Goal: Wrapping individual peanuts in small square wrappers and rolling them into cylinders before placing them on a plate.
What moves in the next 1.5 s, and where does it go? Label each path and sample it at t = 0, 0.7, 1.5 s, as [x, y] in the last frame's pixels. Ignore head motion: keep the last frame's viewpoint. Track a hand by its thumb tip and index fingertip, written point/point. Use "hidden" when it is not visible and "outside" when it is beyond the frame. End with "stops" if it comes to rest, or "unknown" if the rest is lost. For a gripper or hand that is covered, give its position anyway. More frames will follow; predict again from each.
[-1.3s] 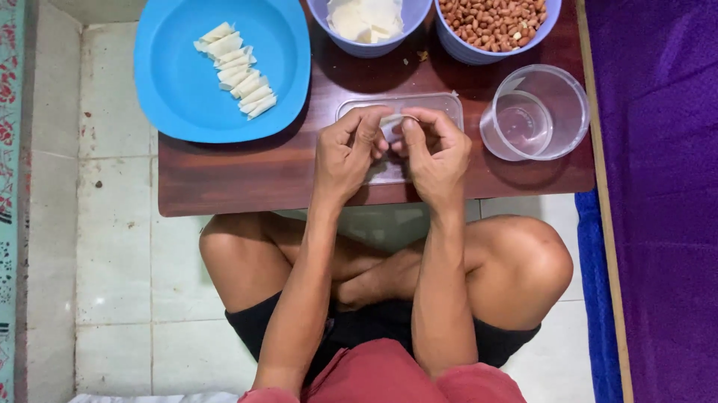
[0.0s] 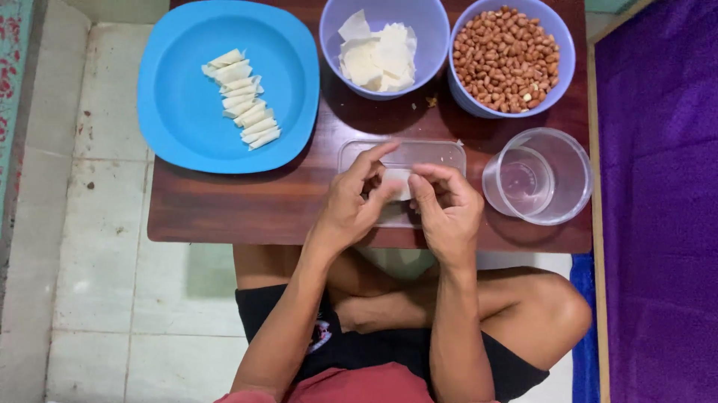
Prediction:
small white square wrapper: [397, 184] [401, 184] [410, 173]
left hand: [394, 177]/[399, 143] [395, 175]/[404, 144] [366, 159]/[378, 138]
right hand: [413, 177]/[414, 166] [417, 178]/[416, 162] [431, 173]/[427, 156]

